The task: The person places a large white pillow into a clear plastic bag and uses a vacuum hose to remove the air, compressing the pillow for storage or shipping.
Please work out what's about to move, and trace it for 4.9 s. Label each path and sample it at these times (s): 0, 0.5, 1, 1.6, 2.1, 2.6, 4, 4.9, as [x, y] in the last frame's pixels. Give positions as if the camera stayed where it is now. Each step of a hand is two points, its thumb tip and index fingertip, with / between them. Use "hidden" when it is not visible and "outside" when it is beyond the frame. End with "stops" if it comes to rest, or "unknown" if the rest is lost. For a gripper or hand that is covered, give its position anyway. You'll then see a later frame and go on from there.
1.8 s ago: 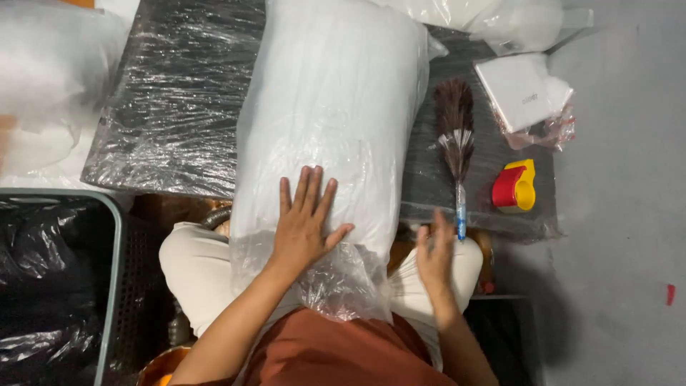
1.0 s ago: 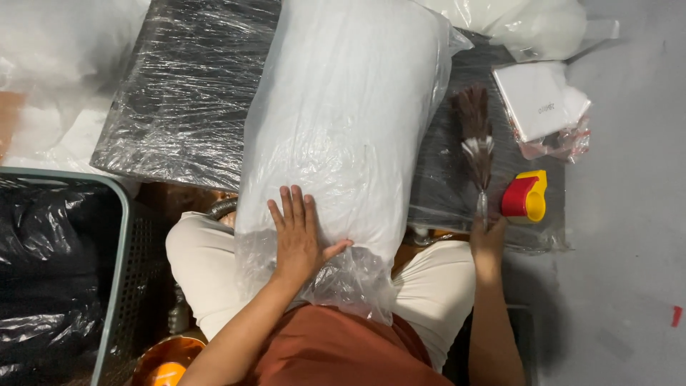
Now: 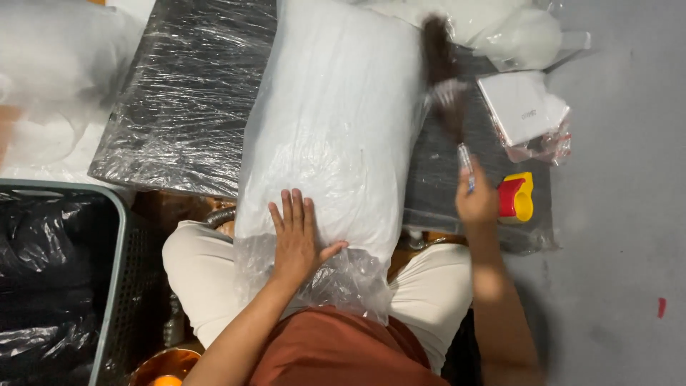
brown feather duster with blue handle: [450, 102] [437, 70] [382, 41] [414, 89] [415, 112] [442, 119] [395, 94] [282, 186]
right hand: [464, 173]/[469, 161] [458, 159]/[464, 146] [437, 100]/[445, 83] [431, 163]/[435, 155] [419, 191]/[423, 185] [439, 191]/[432, 192] [439, 181]/[450, 162] [399, 163]/[389, 161]

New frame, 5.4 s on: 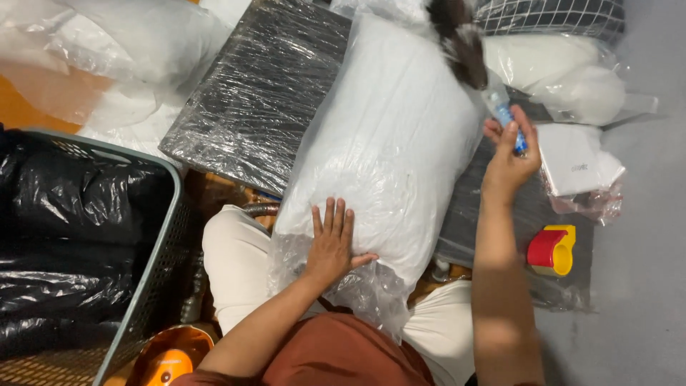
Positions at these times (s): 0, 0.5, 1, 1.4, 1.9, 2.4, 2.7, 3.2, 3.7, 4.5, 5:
brown feather duster with blue handle: [467, 51] [471, 107] [401, 200] [480, 188] [476, 147] [463, 150] [393, 192] [376, 262] [456, 136] [493, 101] [397, 114]
white pillow in clear plastic bag: [381, 148] [393, 141] [402, 157] [387, 153] [377, 139] [400, 137] [399, 139] [399, 139] [410, 133] [399, 135] [399, 135]
left hand: [377, 258]/[352, 208] [377, 255]/[350, 207] [379, 255]/[350, 207] [381, 247]/[353, 200] [379, 238]/[351, 183] [366, 290]/[378, 242] [364, 292]/[372, 250] [353, 221]/[349, 230] [378, 164]/[339, 126] [418, 223]/[416, 168] [419, 227]/[413, 175]
right hand: [517, 124]/[520, 109] [483, 194]/[483, 187] [435, 264]/[445, 256] [481, 250]/[465, 253] [473, 230]/[471, 230] [472, 229]/[478, 218] [443, 260]/[447, 246] [445, 275]/[445, 262] [478, 203]/[479, 204] [502, 183]/[510, 175] [492, 134]/[496, 114]

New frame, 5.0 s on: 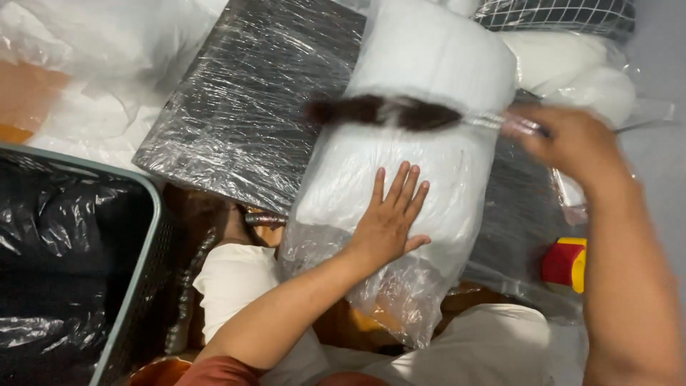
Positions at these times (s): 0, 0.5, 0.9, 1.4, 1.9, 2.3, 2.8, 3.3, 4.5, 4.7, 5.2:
brown feather duster with blue handle: [405, 113] [487, 54] [465, 145] [402, 275] [412, 247] [405, 241] [517, 131] [517, 105] [529, 162] [529, 163] [529, 179]
left hand: [431, 239]/[425, 182] [426, 245]/[422, 182] [370, 162]/[359, 135] [322, 130]/[314, 125] [316, 124]/[307, 120] [321, 124]/[304, 124] [342, 139]/[313, 133] [327, 126]/[309, 133] [337, 135]/[301, 129] [348, 147]/[304, 134] [360, 203]/[298, 155]
right hand: [513, 137]/[516, 114] [525, 133]/[527, 129] [512, 217]/[511, 213] [484, 293]/[482, 281] [474, 285]/[472, 291] [477, 275]/[469, 274] [477, 213]/[469, 214] [501, 202]/[515, 183] [512, 219]/[521, 215] [504, 224]/[528, 215] [426, 264]/[422, 257]

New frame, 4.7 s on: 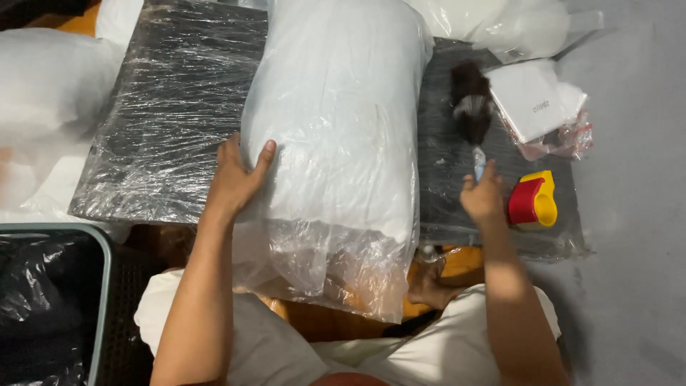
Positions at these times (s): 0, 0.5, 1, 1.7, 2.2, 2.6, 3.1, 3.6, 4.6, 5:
brown feather duster with blue handle: [473, 112] [466, 128] [466, 128] [466, 128] [466, 128] [466, 128] [469, 128] [473, 102] [446, 107] [360, 99]
white pillow in clear plastic bag: [338, 113] [337, 115] [347, 107] [344, 117] [345, 117] [328, 117] [334, 123] [331, 131] [333, 120] [333, 120]
left hand: [276, 141]/[239, 139] [297, 192]/[232, 161] [345, 210]/[272, 171] [392, 272]/[393, 243] [383, 365]/[406, 345] [357, 236]/[344, 236] [354, 300]/[327, 282] [354, 295]/[338, 290] [350, 264]/[350, 266] [365, 202]/[326, 156]
right hand: [469, 178]/[491, 163] [397, 236]/[397, 230] [391, 228]/[404, 203] [321, 275]/[305, 236] [352, 265]/[340, 228] [397, 355]/[350, 334] [464, 201]/[487, 192] [493, 169]/[489, 176] [484, 183]/[462, 195] [426, 167]/[428, 163]

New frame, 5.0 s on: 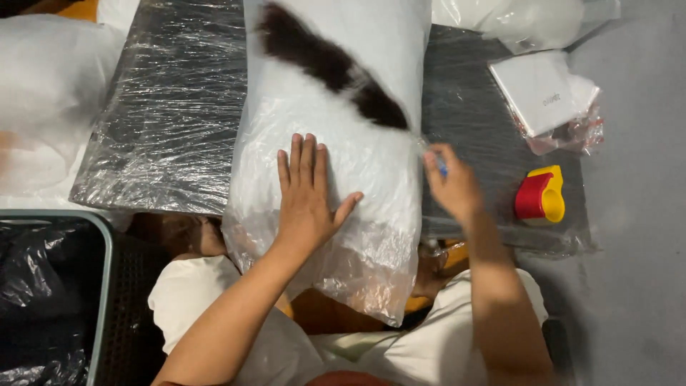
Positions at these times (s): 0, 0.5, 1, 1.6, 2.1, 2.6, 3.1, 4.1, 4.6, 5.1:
brown feather duster with blue handle: [359, 86] [289, 154] [308, 53] [379, 44] [359, 197] [367, 269] [401, 97] [385, 54] outside outside
white pillow in clear plastic bag: [332, 113] [332, 113] [332, 113] [332, 113] [332, 113] [332, 113] [342, 103] [328, 105] stops
left hand: [362, 194]/[322, 146] [367, 209]/[336, 168] [363, 203]/[332, 157] [272, 157]/[257, 133] [208, 143]/[210, 135] [197, 134]/[204, 132] [296, 156]/[253, 136] [354, 189]/[320, 144] stops
right hand: [426, 158]/[429, 153] [400, 192]/[395, 159] [409, 117]/[409, 95] [447, 128]/[449, 124] [436, 228]/[442, 235] [464, 263]/[455, 253] [439, 172]/[441, 165] [440, 151]/[443, 136] outside outside

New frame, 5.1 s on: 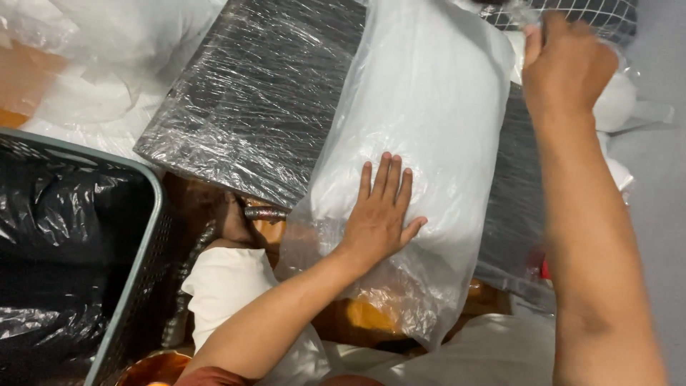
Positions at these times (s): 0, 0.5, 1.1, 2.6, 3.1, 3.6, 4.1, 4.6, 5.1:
brown feather duster with blue handle: [504, 3] [429, 84] [416, 195] [539, 131] [548, 101] [389, 124] [470, 157] [387, 283] [537, 173]
white pillow in clear plastic bag: [416, 129] [416, 129] [416, 129] [434, 130] [427, 133] stops
left hand: [426, 218]/[407, 169] [368, 151]/[356, 129] [330, 125]/[331, 120] [383, 149]/[340, 121] [435, 215]/[421, 166] [413, 180]/[402, 134] [310, 112]/[316, 113] [305, 114]/[308, 119] [384, 155]/[327, 131]
right hand: [534, 28]/[552, 21] [495, 167]/[503, 146] [478, 263]/[475, 250] [516, 197]/[506, 197] [534, 177]/[549, 164] [503, 155]/[490, 131] [534, 242]/[535, 230] [473, 307]/[474, 294] [529, 242]/[531, 252]

